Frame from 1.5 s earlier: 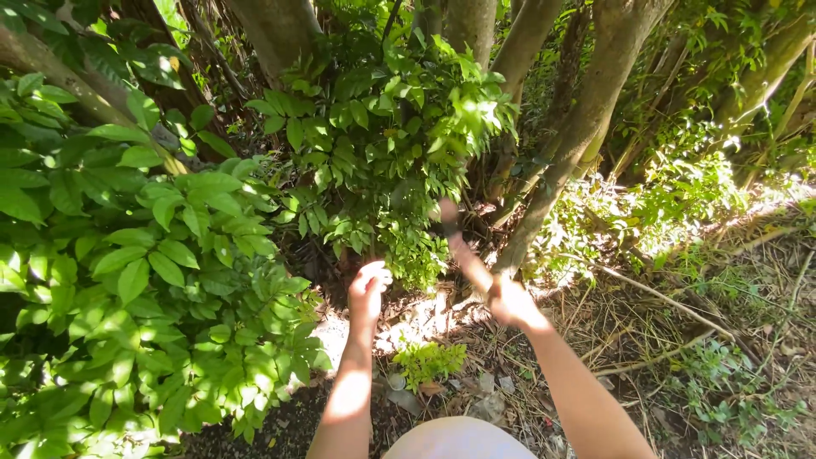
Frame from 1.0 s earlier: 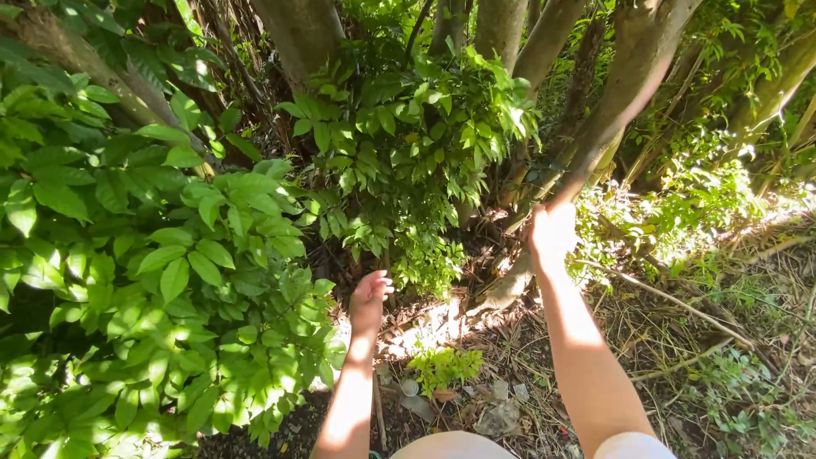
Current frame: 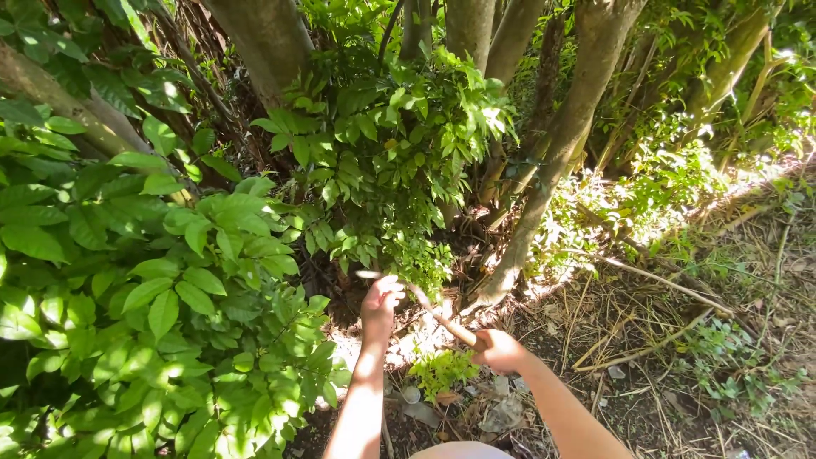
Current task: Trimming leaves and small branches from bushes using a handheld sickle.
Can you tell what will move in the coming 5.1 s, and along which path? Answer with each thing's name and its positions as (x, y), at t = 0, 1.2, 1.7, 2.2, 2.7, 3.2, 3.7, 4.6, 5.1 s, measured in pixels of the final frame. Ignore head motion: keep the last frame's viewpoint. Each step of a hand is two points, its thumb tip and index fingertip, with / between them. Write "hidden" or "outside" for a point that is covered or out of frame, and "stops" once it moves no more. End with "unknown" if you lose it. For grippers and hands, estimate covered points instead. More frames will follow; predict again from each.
curved sickle with wooden handle: (430, 310) (515, 203) (566, 164) (448, 277) (474, 234) (639, 183) (495, 221) (596, 179) (457, 239)
left hand: (393, 293)/(397, 280) (394, 292)/(395, 282) (393, 305)/(395, 293) (394, 309)/(396, 296) (391, 304)/(393, 293) (377, 307)/(381, 296) (364, 303)/(368, 290) (366, 300)/(368, 289) (373, 294)/(375, 283)
right hand: (478, 351)/(476, 350) (504, 270)/(508, 269) (527, 241)/(530, 248) (483, 343)/(485, 333) (486, 315)/(490, 315) (547, 247)/(554, 242) (493, 284)/(503, 280) (530, 244)/(535, 238) (480, 311)/(484, 305)

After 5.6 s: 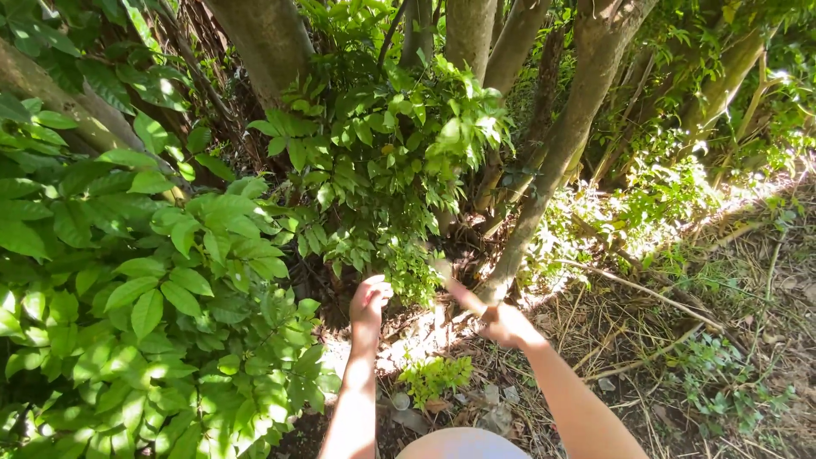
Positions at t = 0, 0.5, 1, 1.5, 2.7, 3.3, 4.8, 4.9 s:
curved sickle with wooden handle: (445, 277) (580, 149) (448, 280) (447, 263) (546, 167) (484, 214) (557, 175) (594, 163)
left hand: (381, 291)/(384, 278) (381, 289)/(383, 279) (384, 292)/(385, 281) (383, 295)/(383, 285) (385, 310)/(389, 299) (384, 304)/(388, 292) (395, 308)/(398, 298) (393, 308)/(396, 298)
right hand: (480, 333)/(486, 324) (535, 230)/(542, 233) (499, 335)/(500, 332) (488, 330)/(491, 327) (511, 248)/(519, 251) (493, 280)/(500, 279) (525, 247)/(533, 255) (537, 227)/(544, 233)

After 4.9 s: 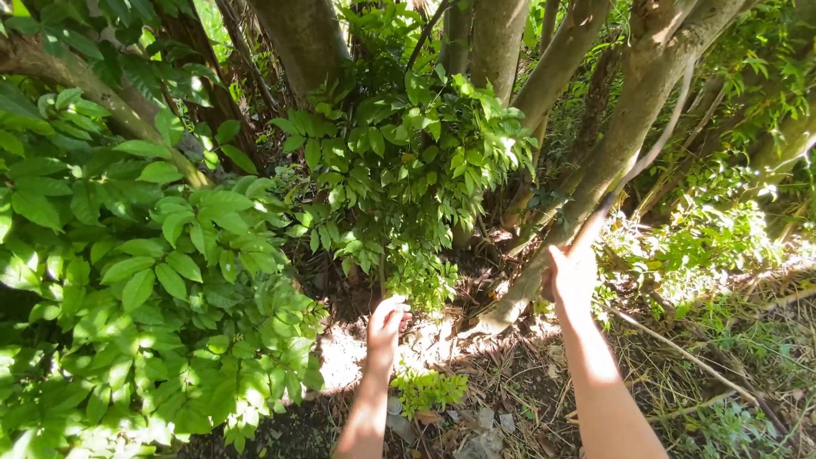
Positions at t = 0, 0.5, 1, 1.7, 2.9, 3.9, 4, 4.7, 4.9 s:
curved sickle with wooden handle: (620, 187) (465, 247) (429, 307) (444, 279) (599, 175) (424, 292) (423, 309) (401, 327) (507, 210)
left hand: (399, 308)/(403, 298) (398, 301)/(399, 291) (396, 302)/(401, 291) (391, 313)/(395, 302) (391, 289)/(395, 279) (382, 284)/(387, 274) (381, 286)/(387, 276) (388, 290)/(396, 281) (381, 290)/(385, 280)
right hand: (552, 246)/(559, 253) (500, 313)/(499, 310) (472, 356)/(476, 348) (484, 334)/(485, 322) (521, 247)/(532, 254) (462, 336)/(463, 327) (460, 350)/(460, 339) (457, 374)/(455, 362) (492, 275)/(508, 266)

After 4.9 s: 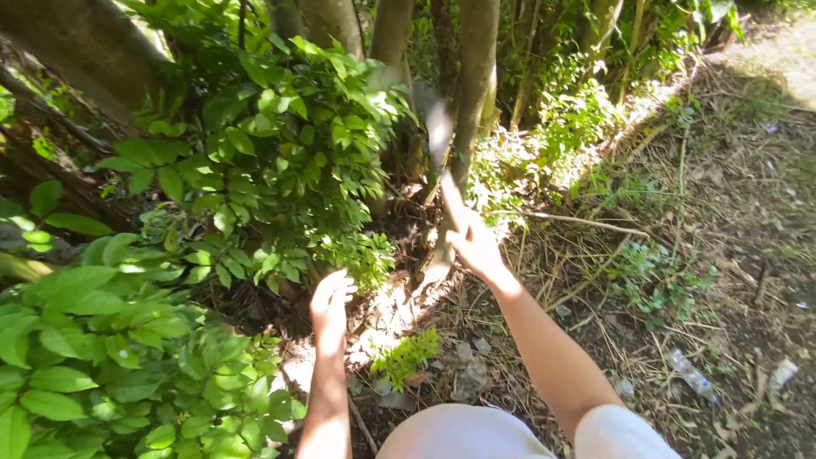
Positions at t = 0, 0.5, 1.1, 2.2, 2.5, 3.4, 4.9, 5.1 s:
curved sickle with wooden handle: (441, 166) (395, 274) (384, 292) (489, 120) (411, 212) (407, 283) (419, 279) (474, 126)
left hand: (343, 283)/(344, 272) (348, 278)/(347, 264) (353, 282)/(354, 270) (347, 294)/(345, 282) (354, 289)/(353, 278) (376, 314)/(376, 307) (369, 302)/(368, 292) (366, 304)/(364, 290)
right hand: (446, 234)/(458, 220) (440, 314)/(443, 302) (443, 311)/(441, 297) (471, 191)/(480, 192) (453, 266)/(456, 262) (474, 307)/(461, 289) (486, 301)/(478, 290) (479, 199)/(488, 191)

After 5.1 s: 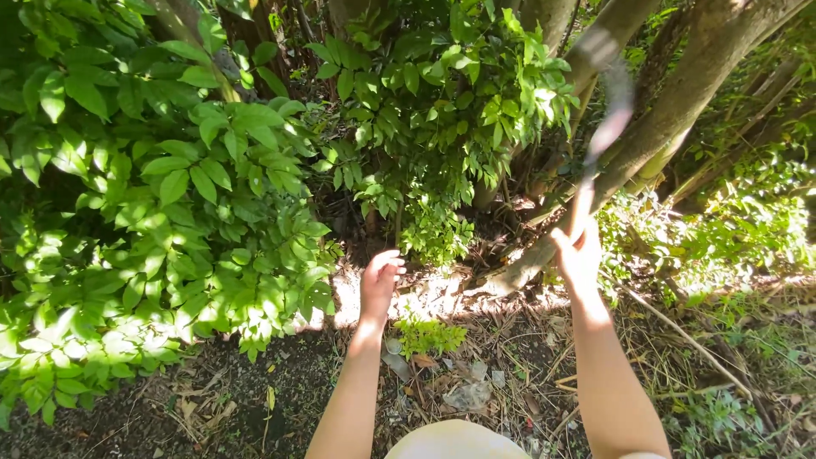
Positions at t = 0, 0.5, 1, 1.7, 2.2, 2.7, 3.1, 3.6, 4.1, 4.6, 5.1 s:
curved sickle with wooden handle: (592, 159) (418, 336) (292, 348) outside outside outside outside outside outside outside hidden
left hand: (394, 265)/(399, 252) (377, 278)/(380, 267) (218, 362)/(217, 359) outside outside outside outside outside outside outside unknown
right hand: (553, 232)/(567, 230) (473, 370)/(467, 356) (346, 381)/(338, 359) outside outside outside outside outside outside outside outside

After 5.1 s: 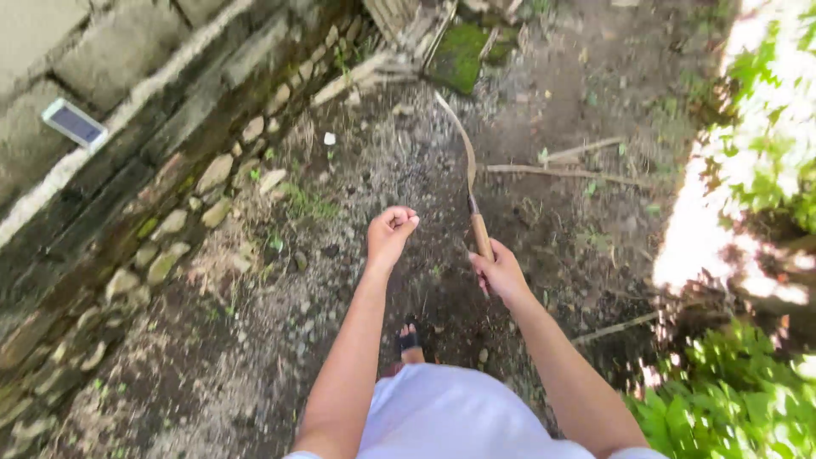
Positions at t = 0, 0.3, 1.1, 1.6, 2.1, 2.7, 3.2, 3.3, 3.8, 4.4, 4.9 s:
curved sickle with wooden handle: (472, 194) (484, 118) (504, 14) outside outside outside outside outside outside outside outside
left hand: (416, 224)/(411, 225) (421, 134)/(412, 138) (443, 32)/(433, 33) outside outside outside outside outside outside outside outside
right hand: (471, 255)/(474, 252) (476, 178)/(479, 175) (496, 63)/(498, 66) (520, 17)/(522, 22) outside outside outside outside outside outside outside

